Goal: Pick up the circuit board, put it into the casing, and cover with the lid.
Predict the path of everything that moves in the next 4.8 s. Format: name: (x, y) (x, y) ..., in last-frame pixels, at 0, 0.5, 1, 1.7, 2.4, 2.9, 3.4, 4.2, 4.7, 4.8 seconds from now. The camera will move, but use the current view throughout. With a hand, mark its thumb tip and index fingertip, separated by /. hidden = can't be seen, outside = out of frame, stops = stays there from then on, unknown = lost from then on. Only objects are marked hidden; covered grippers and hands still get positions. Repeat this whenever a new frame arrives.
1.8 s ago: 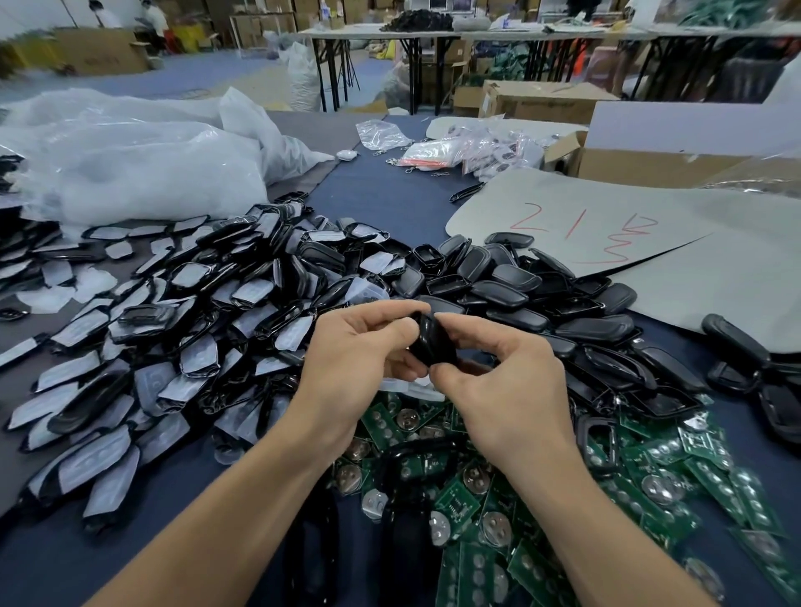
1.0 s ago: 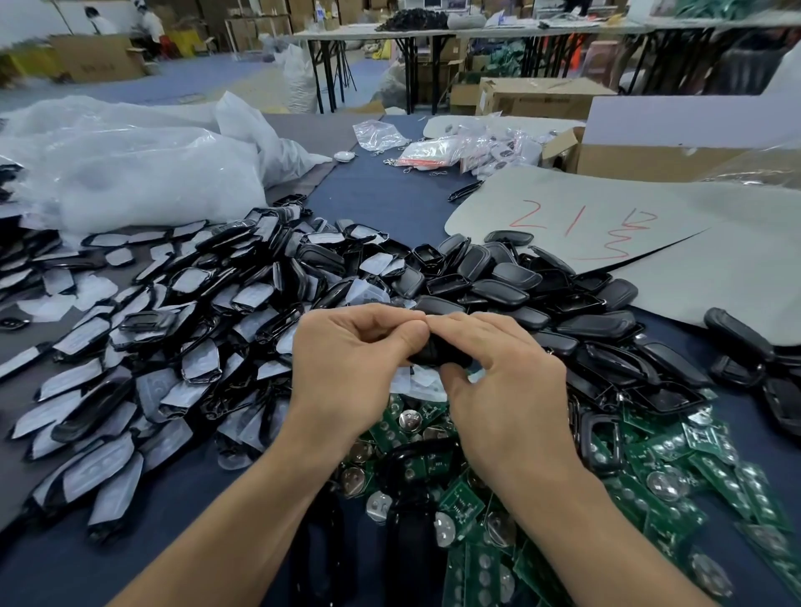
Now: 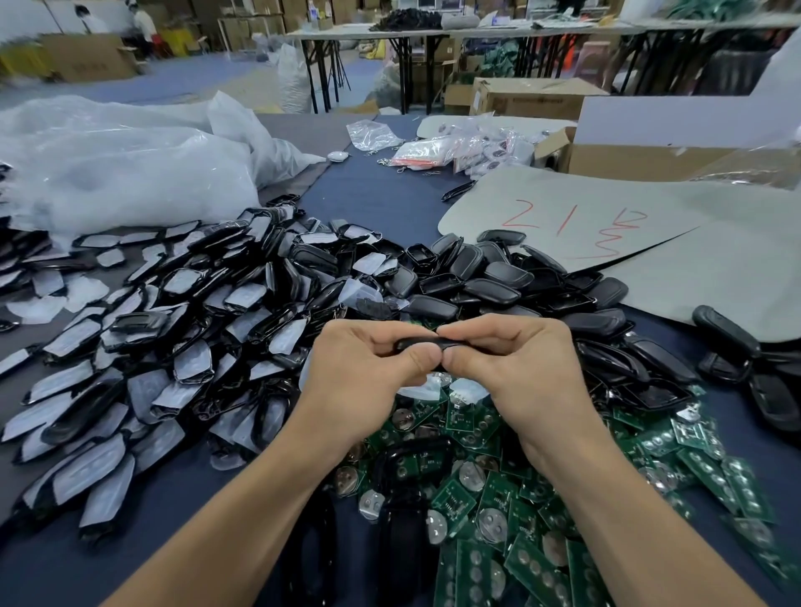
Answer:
black key fob: (431, 345) (431, 326) (442, 335) (439, 330) (436, 334) (427, 344) (429, 334) (618, 229) (791, 344) (791, 344)
left hand: (437, 347)/(443, 328) (427, 331)/(429, 306) (426, 341)/(438, 309) (445, 328)/(460, 304) (430, 323)/(450, 312) (422, 324)/(438, 328) (441, 327)/(451, 318) (391, 288)/(415, 295) (413, 321)/(428, 317) (417, 323)/(431, 311)
right hand: (435, 354)/(437, 328) (451, 339)/(449, 319) (438, 350)/(433, 312) (428, 361)/(425, 359) (413, 353)/(410, 361) (406, 368)/(403, 367) (412, 358)/(415, 369) (555, 271)/(521, 244) (489, 347)/(480, 342) (497, 325)/(498, 343)

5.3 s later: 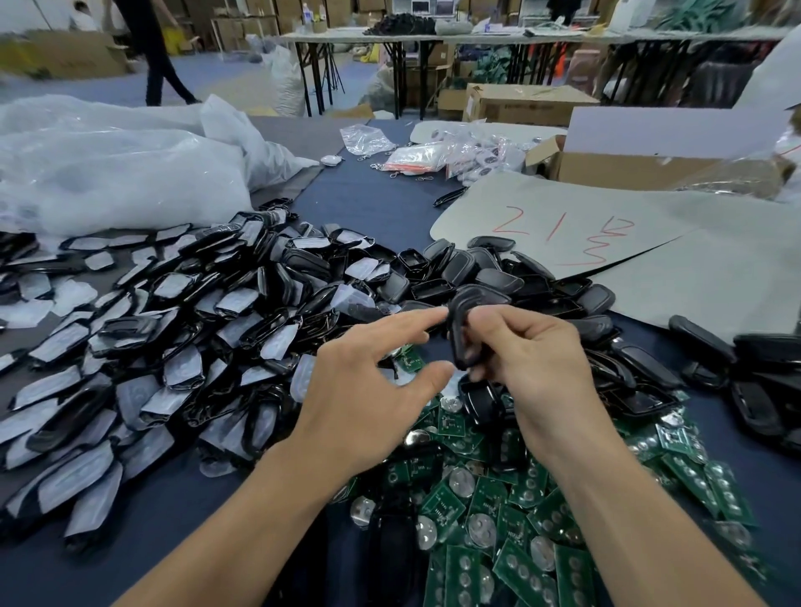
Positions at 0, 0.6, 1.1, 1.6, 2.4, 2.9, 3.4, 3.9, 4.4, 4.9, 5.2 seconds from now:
black fob casing: hidden hidden hidden (468, 337) (411, 320) (420, 324) (407, 325) (415, 335) (418, 326) (416, 337) (423, 345)
green circuit board: hidden hidden hidden hidden hidden hidden hidden (492, 353) (481, 328) (463, 324) (431, 352)
left hand: (447, 364)/(442, 304) (403, 347)/(415, 301) (401, 347)/(417, 305) (402, 351)/(418, 311) (396, 327)/(400, 295) (412, 337)/(399, 319) (399, 334)/(389, 314) (404, 345)/(396, 324) (387, 327)/(400, 320) (391, 330)/(403, 326) (395, 334)/(411, 327)
right hand: (472, 312)/(453, 326) (476, 350)/(471, 345) (490, 312)/(481, 343) (471, 348)/(475, 318) (442, 379)/(441, 385) (451, 398)/(439, 392) (456, 376)/(451, 386) (486, 353)/(466, 333) (482, 342)/(493, 315) (460, 339)/(479, 306) (432, 345)/(448, 338)

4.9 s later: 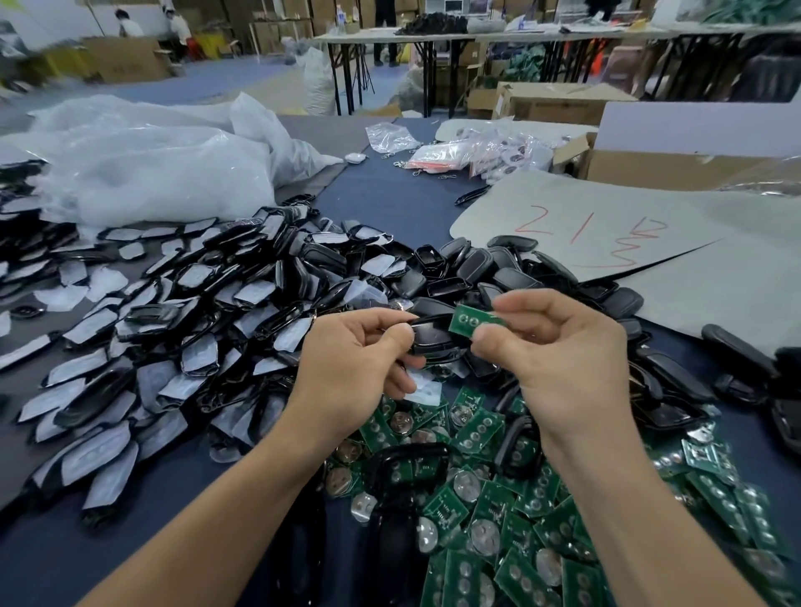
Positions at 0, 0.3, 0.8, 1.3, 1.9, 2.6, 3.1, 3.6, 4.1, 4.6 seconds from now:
black fob casing: (428, 334) (435, 343) (440, 344) (439, 345) (438, 347) (437, 339) (431, 350) (270, 258) (198, 302) (196, 333)
green circuit board: (476, 323) (441, 349) (444, 343) (440, 345) (441, 348) (433, 344) (427, 353) (271, 256) (198, 300) (195, 328)
left hand: (402, 326)/(415, 323) (406, 330)/(423, 324) (410, 334)/(433, 332) (411, 335)/(430, 329) (428, 346)/(428, 327) (421, 341)/(428, 321) (429, 361)/(456, 335) (277, 271)/(284, 256) (208, 311)/(206, 294) (207, 344)/(216, 329)
right hand: (472, 337)/(493, 305) (442, 343)/(458, 336) (449, 333)/(461, 336) (454, 331)/(458, 331) (455, 334)/(460, 344) (446, 327)/(453, 344) (439, 353)/(442, 354) (407, 332)/(380, 322) (390, 360)/(365, 327) (317, 345)/(300, 322)

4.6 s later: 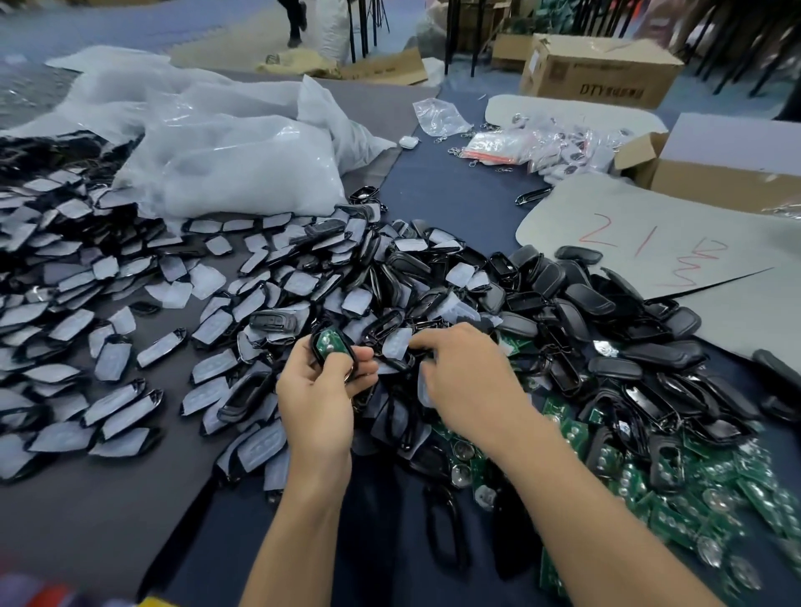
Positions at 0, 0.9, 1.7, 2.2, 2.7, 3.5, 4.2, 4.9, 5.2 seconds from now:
black fob casing: (333, 350) (470, 414) (478, 408) (487, 403) (496, 408) (509, 411) (509, 427) (399, 378) (345, 368)
green circuit board: (332, 347) (469, 414) (478, 409) (486, 400) (496, 407) (508, 413) (507, 430) (397, 380) (345, 367)
fob lid with gray pad: (427, 386) (537, 410) (533, 410) (560, 394) (556, 409) (553, 413) (556, 415) (524, 339) hidden
left hand: (340, 359)/(350, 348) (512, 428)/(514, 404) (525, 416)/(507, 441) (535, 406)/(543, 408) (540, 404)/(563, 424) (552, 406)/(557, 406) (558, 416)/(558, 409) (432, 364)/(421, 359) (359, 366)/(364, 368)
right hand: (431, 362)/(409, 338) (529, 419)/(549, 402) (552, 419)/(552, 403) (580, 395)/(596, 376) (557, 423)/(552, 406) (567, 419)/(558, 399) (566, 428)/(573, 398) (520, 347)/(515, 317) (422, 351)/(383, 338)

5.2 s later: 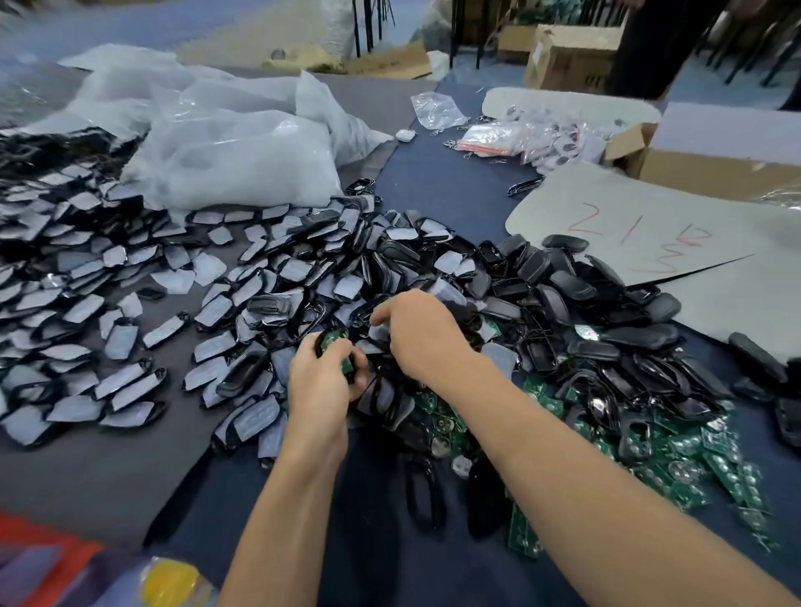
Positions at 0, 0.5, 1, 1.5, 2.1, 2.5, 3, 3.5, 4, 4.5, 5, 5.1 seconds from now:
black fob casing: (333, 347) (326, 345) (315, 344) (361, 345) (453, 367) (471, 377) (496, 386) (505, 399) (506, 417) (509, 412) (517, 409) (521, 414)
green circuit board: (333, 345) (325, 344) (315, 344) (361, 343) (458, 370) (478, 379) (503, 390) hidden hidden hidden hidden hidden
black fob lid with buttons: hidden hidden hidden (433, 321) (509, 366) (527, 392) (546, 404) (518, 398) (512, 415) (514, 410) (518, 405) (523, 410)
left hand: (347, 345)/(350, 347) (337, 342)/(336, 345) (328, 337)/(328, 343) (374, 346)/(390, 339) (493, 375)/(484, 392) (512, 383)/(509, 402) (502, 393)/(528, 372) (532, 403)/(522, 377) (537, 442)/(523, 393) (540, 439)/(523, 392) (509, 405)/(526, 394) (513, 409)/(529, 398)
right hand: (408, 333)/(372, 321) (428, 322)/(410, 320) (341, 302)/(344, 282) (449, 321)/(428, 319) (544, 377)/(548, 346) (529, 412)/(516, 366) (561, 422)/(547, 387) (520, 427)/(535, 392) (512, 444)/(522, 399) (507, 449)/(516, 406) (542, 423)/(538, 386) (554, 417)/(545, 398)

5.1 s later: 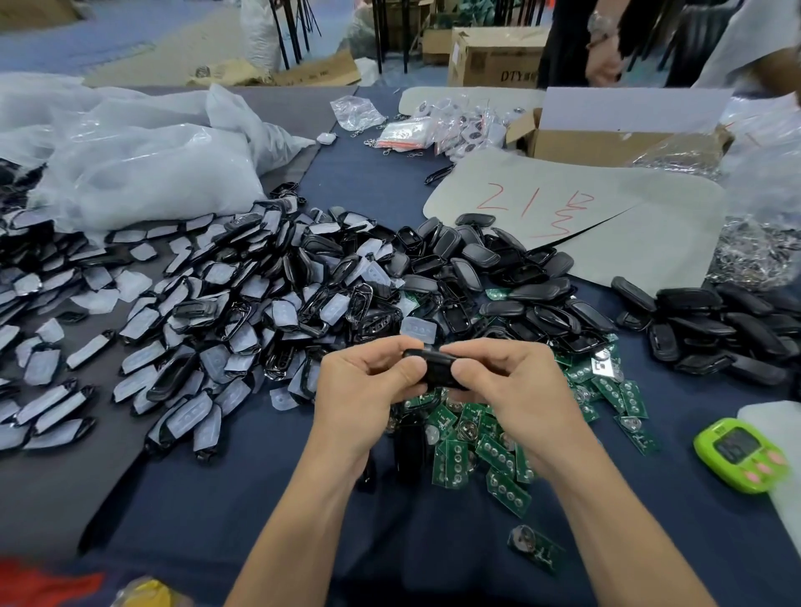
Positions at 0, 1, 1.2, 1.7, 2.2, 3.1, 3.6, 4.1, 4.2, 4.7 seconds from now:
black fob casing: (433, 368) (443, 347) (435, 347) (444, 346) (478, 357) (614, 296) stops
black fob lid with buttons: (434, 364) (447, 344) (438, 345) (445, 344) (480, 355) (614, 294) stops
black fob casing: hidden hidden hidden hidden hidden hidden (500, 323) (481, 304) (483, 314) (485, 330)
green circuit board: hidden hidden hidden hidden hidden hidden (449, 355) (460, 338) (462, 324) (448, 317)
left hand: (421, 363)/(427, 348) (428, 316)/(465, 316) (412, 313)/(456, 321) (408, 313)/(469, 330) (444, 341)/(476, 365) (462, 377)/(467, 352) (450, 360)/(457, 325) (463, 341)/(448, 284) (464, 324)/(457, 291) (452, 314)/(438, 267)
right hand: (454, 362)/(439, 345) (446, 361)/(435, 344) (435, 366)/(428, 347) (450, 360)/(435, 358) (487, 366)/(474, 375) (507, 337)/(488, 301) (518, 335)/(501, 305) (494, 315)/(486, 290) (489, 322)/(479, 304) (468, 323)/(463, 331)

